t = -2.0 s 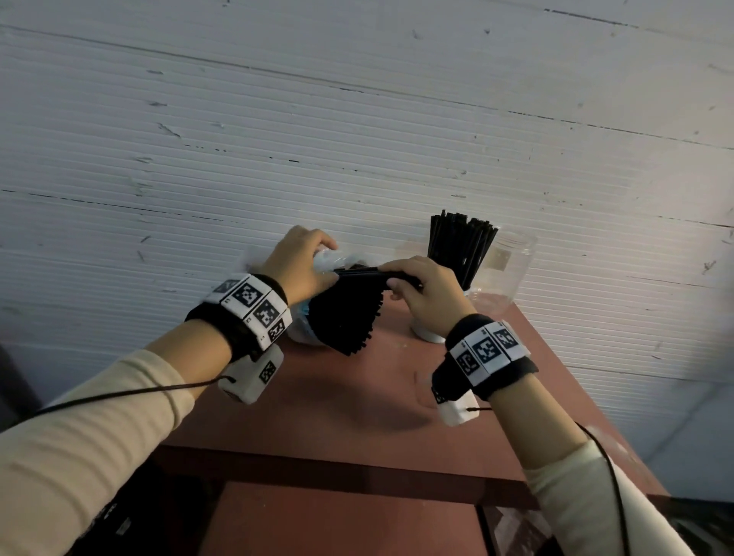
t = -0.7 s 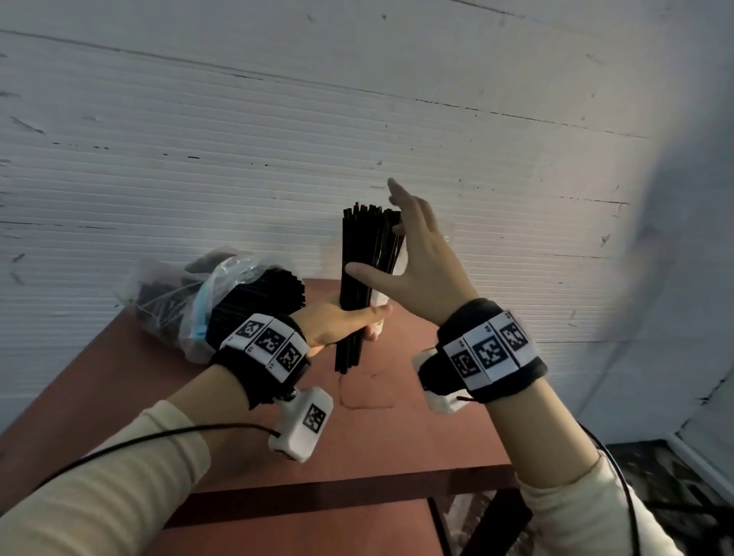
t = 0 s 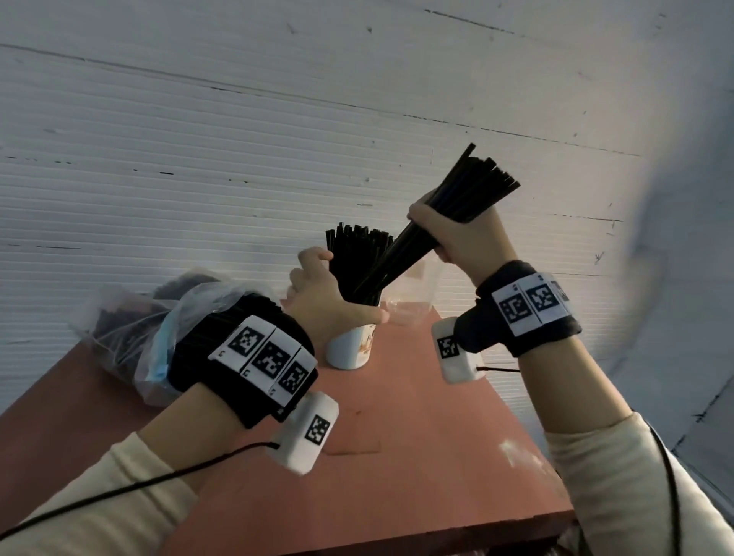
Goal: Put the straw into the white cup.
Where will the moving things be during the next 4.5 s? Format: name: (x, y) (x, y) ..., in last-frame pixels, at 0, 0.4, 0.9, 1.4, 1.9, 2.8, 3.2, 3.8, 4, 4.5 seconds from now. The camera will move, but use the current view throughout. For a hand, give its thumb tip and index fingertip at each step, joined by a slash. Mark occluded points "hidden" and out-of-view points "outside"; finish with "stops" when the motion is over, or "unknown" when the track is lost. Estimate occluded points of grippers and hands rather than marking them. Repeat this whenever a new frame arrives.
bundle of black straws: (427, 230) (405, 229) (377, 252) (367, 257) (367, 257) hidden hidden hidden hidden hidden
left hand: (391, 314)/(333, 262) (376, 333)/(354, 289) (376, 331)/(357, 288) (376, 330)/(356, 285) (372, 333)/(351, 287) (377, 331)/(348, 286) (364, 332)/(337, 294) (366, 332)/(339, 300) (366, 331)/(338, 299) (357, 330)/(338, 301)
right hand: (413, 210)/(418, 221) (392, 213)/(397, 221) (357, 236)/(380, 249) (377, 215)/(402, 162) (367, 226)/(381, 169) (376, 234)/(369, 200) (378, 238)/(372, 227) (373, 229)/(373, 212) (369, 243)/(361, 242) (365, 243)/(377, 207)

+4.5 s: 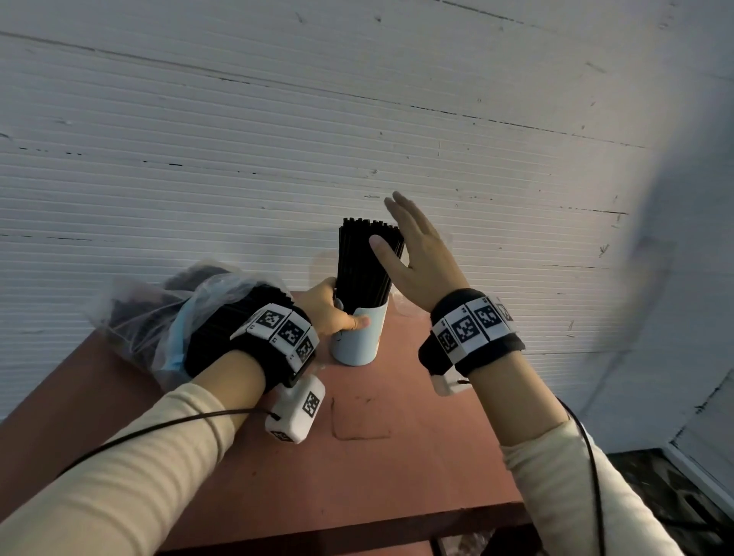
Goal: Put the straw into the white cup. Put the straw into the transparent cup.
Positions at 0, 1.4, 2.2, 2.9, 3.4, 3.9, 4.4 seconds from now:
white cup: (358, 336) (307, 293) (308, 285) stops
transparent cup: hidden (358, 267) (367, 276) (358, 297) (350, 318) (314, 322) (314, 322)
left hand: (367, 320)/(347, 291) (228, 282)/(240, 265) (249, 274)/(256, 260) (230, 332)/(252, 290) (153, 320)/(202, 306) (165, 292)/(186, 280) (148, 300)/(178, 273)
right hand: (376, 233)/(387, 198) (311, 269)/(328, 263) (343, 248)/(403, 245) (354, 272)/(394, 261) (353, 293)/(393, 274) (222, 275)/(233, 276) (174, 328)/(157, 310)

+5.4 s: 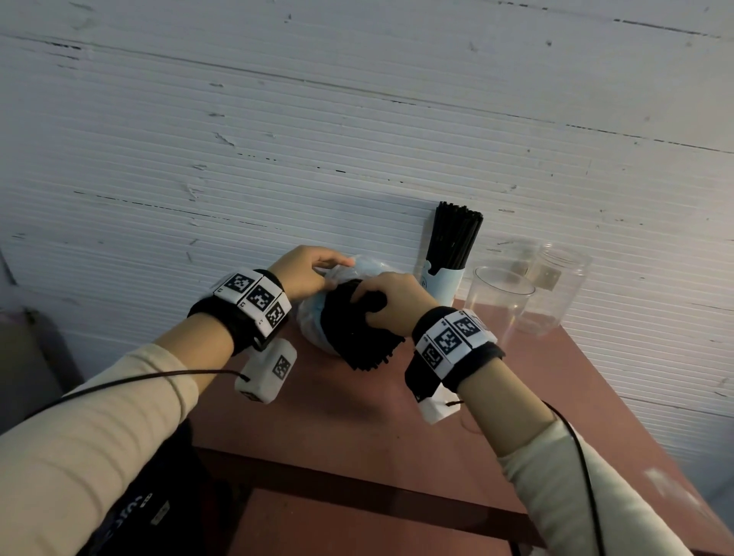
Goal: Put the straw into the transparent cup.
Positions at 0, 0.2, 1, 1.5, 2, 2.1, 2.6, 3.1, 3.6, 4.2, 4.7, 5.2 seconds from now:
transparent cup: (494, 312) (494, 312) (494, 312) (494, 312) (494, 312) (494, 312) (494, 312) (502, 324) (500, 327) stops
bundle of black straws: (361, 298) (369, 299) (460, 304) (481, 318) (462, 322) (466, 320) (537, 294) (537, 244) (499, 302) stops
left hand: (337, 284)/(352, 264) (334, 286)/(352, 265) (461, 313)/(439, 313) (515, 335)/(506, 329) (509, 336)/(488, 364) (508, 327)/(488, 353) (554, 352)/(540, 320) (524, 309)/(481, 255) (515, 309)/(500, 274) (388, 272)/(394, 263) (330, 298)/(342, 288) (317, 290)/(345, 273)
right hand: (367, 313)/(350, 298) (377, 316)/(359, 300) (487, 321)/(472, 290) (506, 261)/(493, 223) (475, 290)/(485, 240) (486, 287)/(517, 219) (518, 282)/(517, 283) (525, 235)/(540, 247) (494, 267)/(513, 269) (430, 272)/(425, 265) (336, 312)/(324, 292) (348, 305)/(340, 280)

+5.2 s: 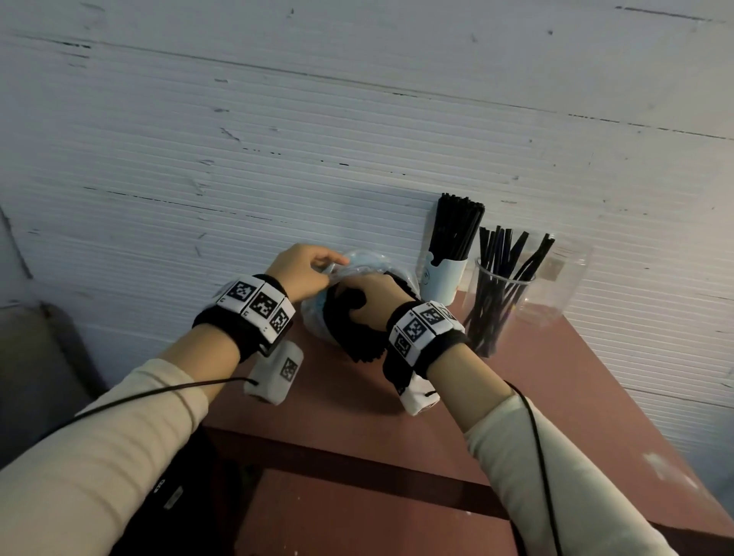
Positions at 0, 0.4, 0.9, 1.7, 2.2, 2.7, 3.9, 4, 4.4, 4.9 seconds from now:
bundle of black straws: (346, 298) (352, 295) (362, 290) (448, 290) (470, 300) (453, 309) (587, 228) (598, 208) (526, 245) (498, 285)
left hand: (321, 280)/(349, 264) (326, 275)/(350, 260) (331, 280)/(354, 261) (450, 297)/(431, 300) (508, 303)/(499, 310) (491, 322)/(490, 310) (536, 300)/(488, 239) (533, 287)/(473, 218) (521, 297)/(500, 262) (521, 294)/(502, 258)
right hand: (351, 294)/(343, 271) (355, 296)/(344, 282) (363, 299)/(350, 288) (465, 301)/(450, 275) (485, 240)/(477, 215) (460, 261)/(462, 231) (566, 205)/(574, 210) (582, 179)/(592, 187) (510, 229)/(527, 242) (505, 231)/(502, 203)

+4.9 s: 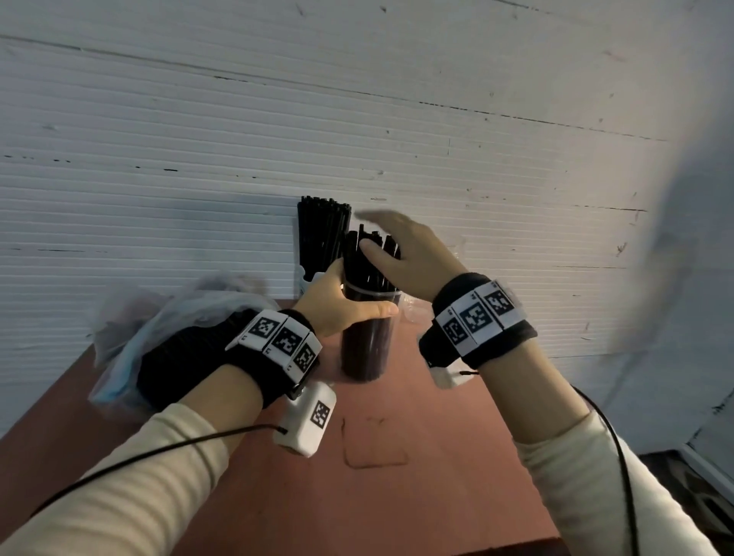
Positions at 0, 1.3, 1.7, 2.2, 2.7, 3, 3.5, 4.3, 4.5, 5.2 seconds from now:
bundle of black straws: hidden hidden (177, 360) (192, 343) (237, 347) (281, 354) (326, 282) (329, 342) (330, 330) (304, 350)
single black straw: hidden hidden hidden hidden (273, 386) (307, 391) (314, 401) (326, 416) stops
left hand: (394, 306)/(372, 266) (153, 342)/(185, 324) (146, 324)/(179, 301) (131, 331)/(178, 302) (229, 385)/(245, 312) (285, 373)/(278, 348) (352, 306)/(332, 310) (373, 345)/(368, 335) (369, 341)/(366, 321) (342, 344)/(346, 339)
right hand: (363, 237)/(357, 204) (169, 356)/(170, 338) (177, 370)/(166, 346) (195, 355)/(179, 338) (262, 375)/(241, 366) (296, 385)/(272, 377) (323, 214)/(342, 131) (303, 240)/(306, 202) (300, 250)/(311, 163) (377, 305)/(365, 304)

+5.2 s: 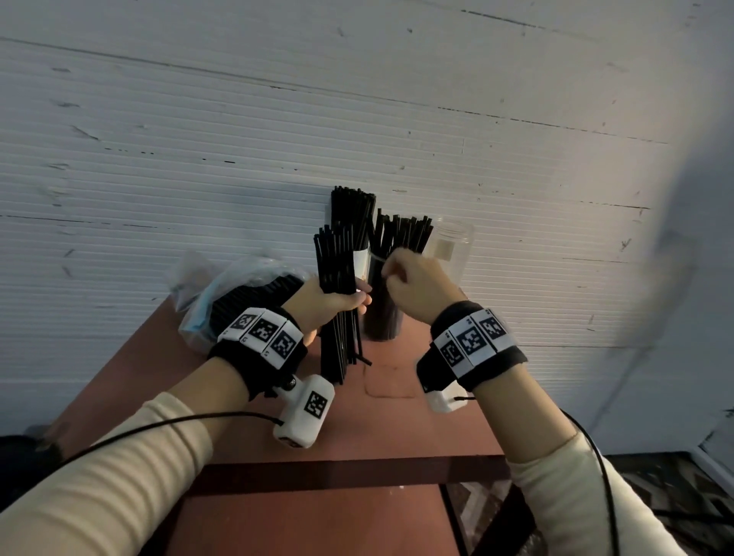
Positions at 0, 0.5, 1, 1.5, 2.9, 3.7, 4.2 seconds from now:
bundle of black straws: (337, 302) (325, 291) (305, 245) (350, 302) (436, 208) (424, 198) (399, 258)
single black straw: (353, 354) (349, 344) (345, 234) hidden hidden hidden hidden
left hand: (367, 299)/(370, 295) (349, 287)/(357, 287) (331, 240)/(341, 239) (375, 319)/(376, 312) (426, 277)/(386, 223) (404, 276)/(393, 243) (406, 277)/(398, 240)
right hand: (395, 269)/(386, 269) (355, 355)/(363, 355) (369, 207)/(365, 212) (356, 215)/(335, 197) (412, 198)/(416, 199) (405, 184)/(417, 183) (403, 191)/(425, 152)

